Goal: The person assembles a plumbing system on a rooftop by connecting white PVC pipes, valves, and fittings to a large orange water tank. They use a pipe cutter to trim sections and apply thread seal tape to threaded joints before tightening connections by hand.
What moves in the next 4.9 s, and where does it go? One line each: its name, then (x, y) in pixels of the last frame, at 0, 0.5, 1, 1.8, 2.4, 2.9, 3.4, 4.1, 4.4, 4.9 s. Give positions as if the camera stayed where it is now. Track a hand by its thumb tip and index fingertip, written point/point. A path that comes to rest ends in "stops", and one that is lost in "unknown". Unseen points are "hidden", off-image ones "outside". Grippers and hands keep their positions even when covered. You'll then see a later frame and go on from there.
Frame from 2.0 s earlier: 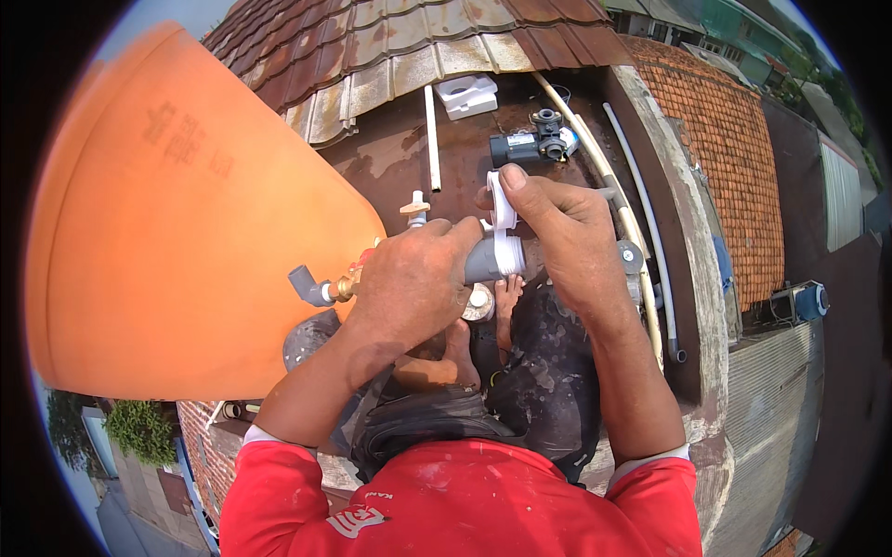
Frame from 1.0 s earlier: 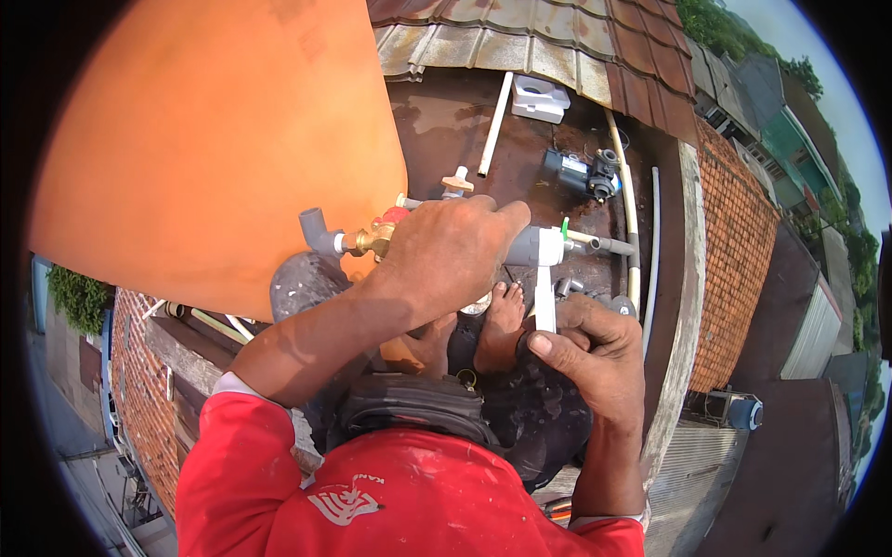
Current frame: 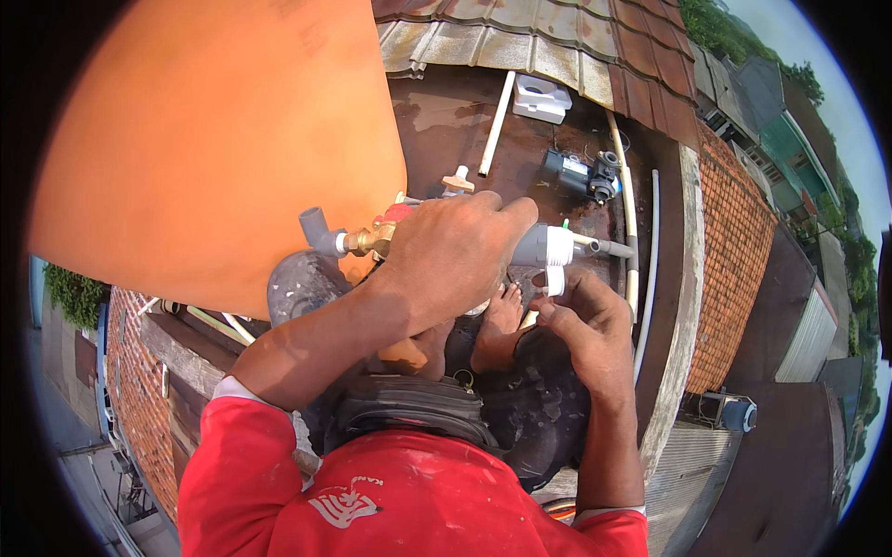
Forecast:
grey pipe assembly with brass and red flow switch: (397, 241) (399, 246) (403, 243) (398, 237) (398, 237) (402, 244) (407, 242) (407, 242) (398, 236) (446, 245)
white thread seal tape roll: (553, 294) (573, 225) (582, 213) (564, 290) (559, 293) (579, 208) (579, 214) (582, 205) (553, 292) (577, 243)
left hand: (496, 250)/(506, 226) (502, 258)/(512, 235) (507, 265)/(519, 240) (495, 251)/(509, 224) (495, 247)/(513, 222) (502, 258)/(512, 234) (505, 264)/(516, 239) (504, 254)/(517, 229) (497, 237)/(507, 218) (530, 258)/(540, 207)
right hand: (548, 293)/(543, 280) (573, 241)/(557, 245) (581, 230)/(567, 218) (556, 293)/(553, 282) (553, 292)/(549, 277) (578, 230)/(560, 227) (586, 216)/(569, 212) (579, 223)/(563, 219) (549, 297)/(545, 287) (580, 240)/(563, 239)

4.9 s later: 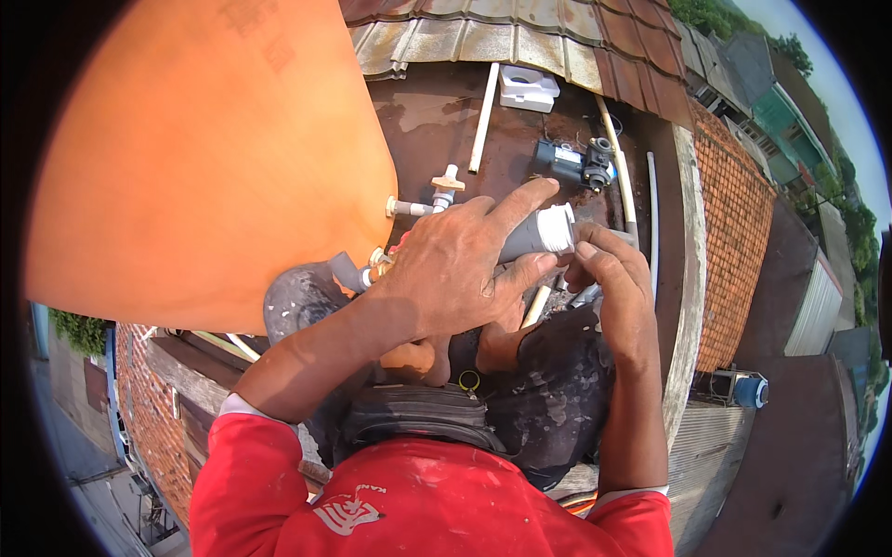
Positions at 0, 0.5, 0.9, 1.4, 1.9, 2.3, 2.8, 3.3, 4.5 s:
grey pipe assembly with brass and red flow switch: (439, 256) (550, 238) (497, 133) (580, 197) (651, 141) (626, 118) (618, 121) stops
white thread seal tape roll: (576, 245) (616, 253) (633, 268) (563, 310) stops
left hand: (528, 263)/(534, 209) (584, 271)/(590, 231) (559, 117)/(543, 87) (606, 142)/(593, 137) (615, 130)/(616, 131) (616, 147)/(618, 137) (614, 148)/(612, 136) (611, 146)/(613, 127) (592, 145)/(604, 138)
right hand: (579, 242)/(561, 240) (595, 264)/(601, 253) (624, 280)/(629, 278) (596, 254)/(586, 248) (691, 142)/(689, 151) (657, 104)/(664, 107) (636, 82)/(646, 80) (616, 138)/(624, 124) (595, 132)/(615, 122)

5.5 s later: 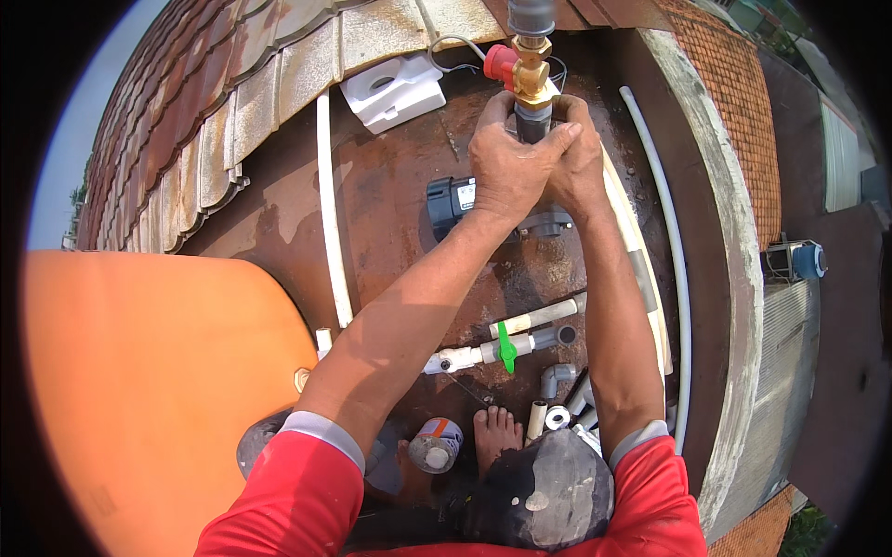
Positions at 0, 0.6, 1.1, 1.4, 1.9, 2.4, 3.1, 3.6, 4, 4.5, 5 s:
grey pipe assembly with brass and red flow switch: (532, 92) (535, 86) (522, 103) (515, 105) (518, 106) (519, 96) (519, 103) (517, 91) (520, 103) stops
left hand: (565, 127)/(528, 95) (580, 120)/(559, 105) (562, 132)/(547, 120) (563, 129)/(554, 119) (560, 138)/(545, 126) (563, 129)/(546, 122) (567, 142)/(555, 112) (563, 141)/(547, 129) stops
right hand: (520, 135)/(552, 101) (507, 171)/(536, 142) (503, 174)/(536, 143) (502, 172)/(538, 148) (501, 172)/(538, 141) (501, 179)/(539, 153) (503, 180)/(539, 147) (499, 178)/(541, 152) stops

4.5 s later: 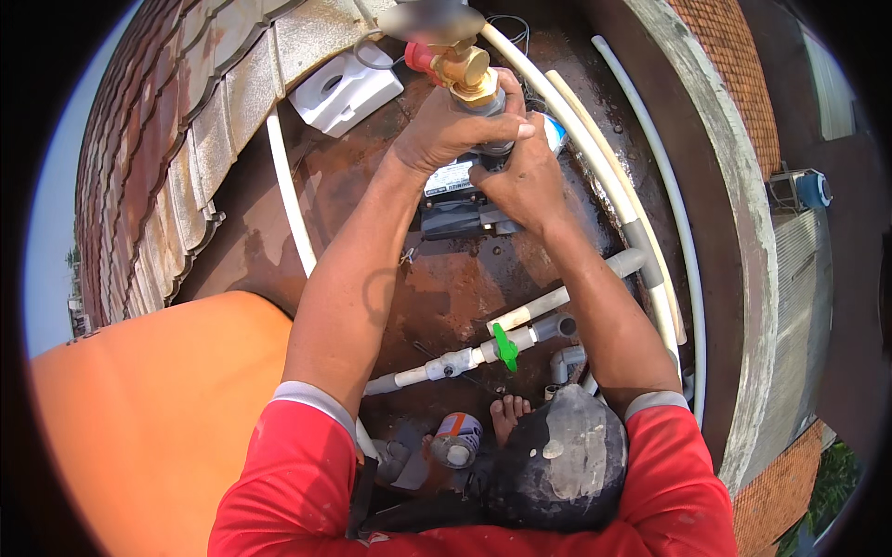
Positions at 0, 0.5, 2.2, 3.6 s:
left hand: (531, 127)/(511, 114) (530, 120)/(510, 110) (535, 124)/(513, 117) (538, 99)/(513, 100)

